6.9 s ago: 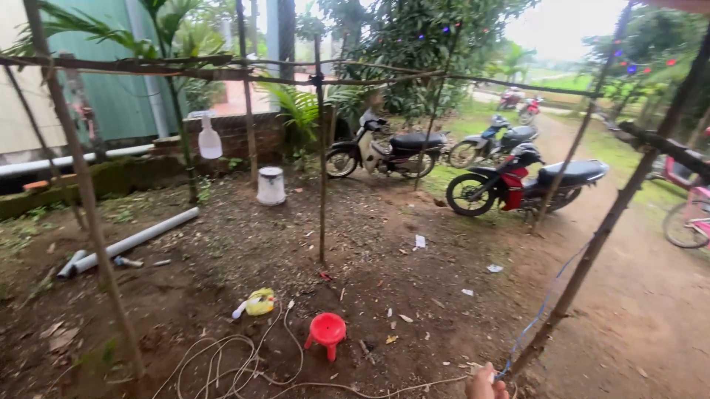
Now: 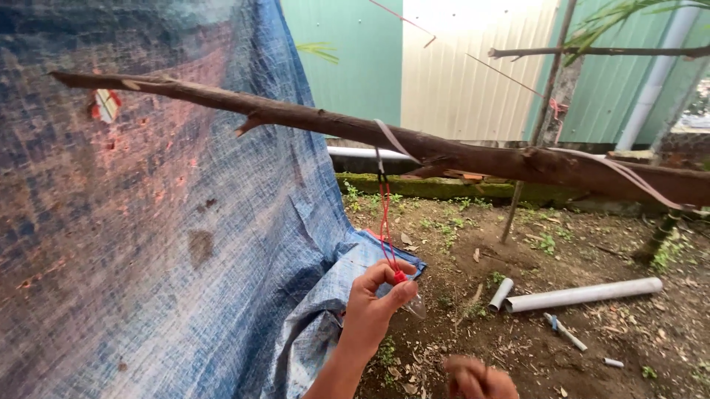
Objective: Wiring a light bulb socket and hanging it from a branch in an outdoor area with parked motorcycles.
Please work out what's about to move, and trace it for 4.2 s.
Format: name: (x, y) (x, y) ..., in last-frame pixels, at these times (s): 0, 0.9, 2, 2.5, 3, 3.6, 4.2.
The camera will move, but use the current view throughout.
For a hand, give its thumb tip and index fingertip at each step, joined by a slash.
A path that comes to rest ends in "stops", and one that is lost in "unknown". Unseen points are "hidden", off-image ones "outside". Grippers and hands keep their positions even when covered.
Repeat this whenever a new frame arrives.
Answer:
red bulb socket with wire: (401, 278) (409, 291) (403, 290) (410, 279) (402, 282) (380, 285) (399, 298)
left hand: (415, 284)/(398, 296) (417, 293)/(420, 297) (419, 296)/(407, 303) (426, 287)/(411, 297) (416, 289)/(411, 288) (380, 245)/(383, 221) (397, 213)/(403, 201)
right hand: (459, 369)/(441, 368) (426, 325)/(426, 315) (436, 310)/(416, 322) (454, 312)/(448, 335) (437, 262)/(432, 258) (400, 215)/(394, 213) (411, 217)/(406, 220)

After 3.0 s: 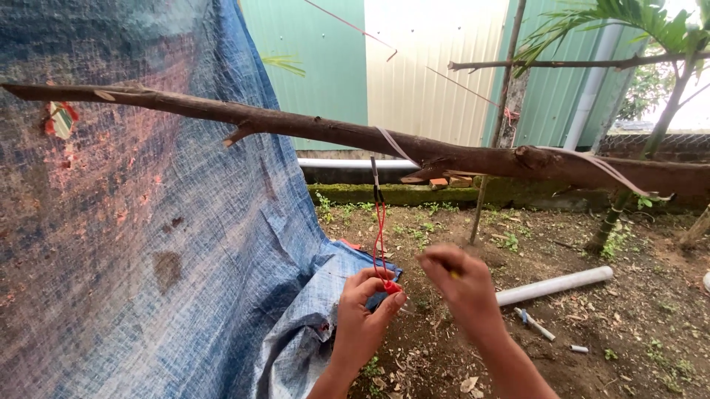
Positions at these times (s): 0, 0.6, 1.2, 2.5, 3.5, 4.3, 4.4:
red bulb socket with wire: (392, 287) (371, 292) (392, 303) (389, 295) (400, 306) (412, 311) (411, 312)
left hand: (406, 293)/(400, 293) (372, 252)/(370, 228) (385, 218)/(390, 207) (392, 258)/(397, 252) (405, 282)/(405, 286) (413, 298)/(407, 300) (409, 300)/(405, 299)
right hand: (424, 265)/(418, 261) (386, 221)/(379, 219) (398, 222)/(393, 225) (394, 283)/(396, 280) (395, 322)/(396, 311) (411, 315)/(416, 318) (410, 321)/(416, 314)

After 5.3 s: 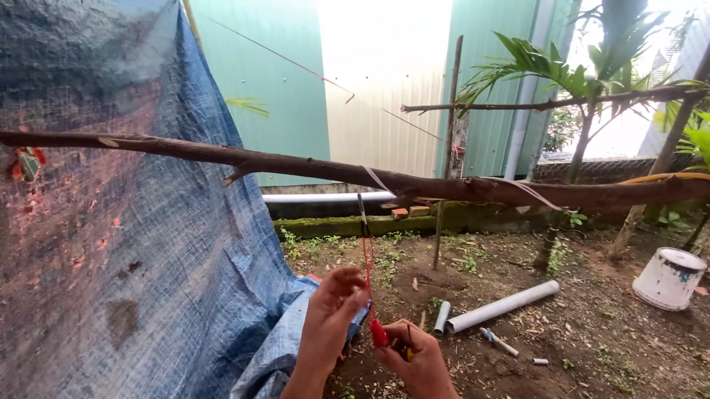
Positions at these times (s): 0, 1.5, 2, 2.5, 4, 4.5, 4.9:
yellow-handled screwdriver: (446, 342) outside (589, 380) hidden hidden hidden hidden
red bulb socket with wire: (378, 332) (335, 298) (349, 290) (339, 289) (127, 267) (301, 341) (312, 211)
left hand: (367, 294)/(363, 276) (564, 220)/(565, 214) (543, 232)/(549, 228) (333, 263)/(317, 237) (166, 241)/(193, 207) (294, 274)/(310, 265) (314, 167)/(319, 162)
right hand: (374, 352)/(374, 336) (534, 355)/(517, 349) (550, 359)/(532, 354) (587, 264)/(571, 258) (323, 244)/(307, 230) (316, 231)/(319, 227) (354, 126)/(369, 144)

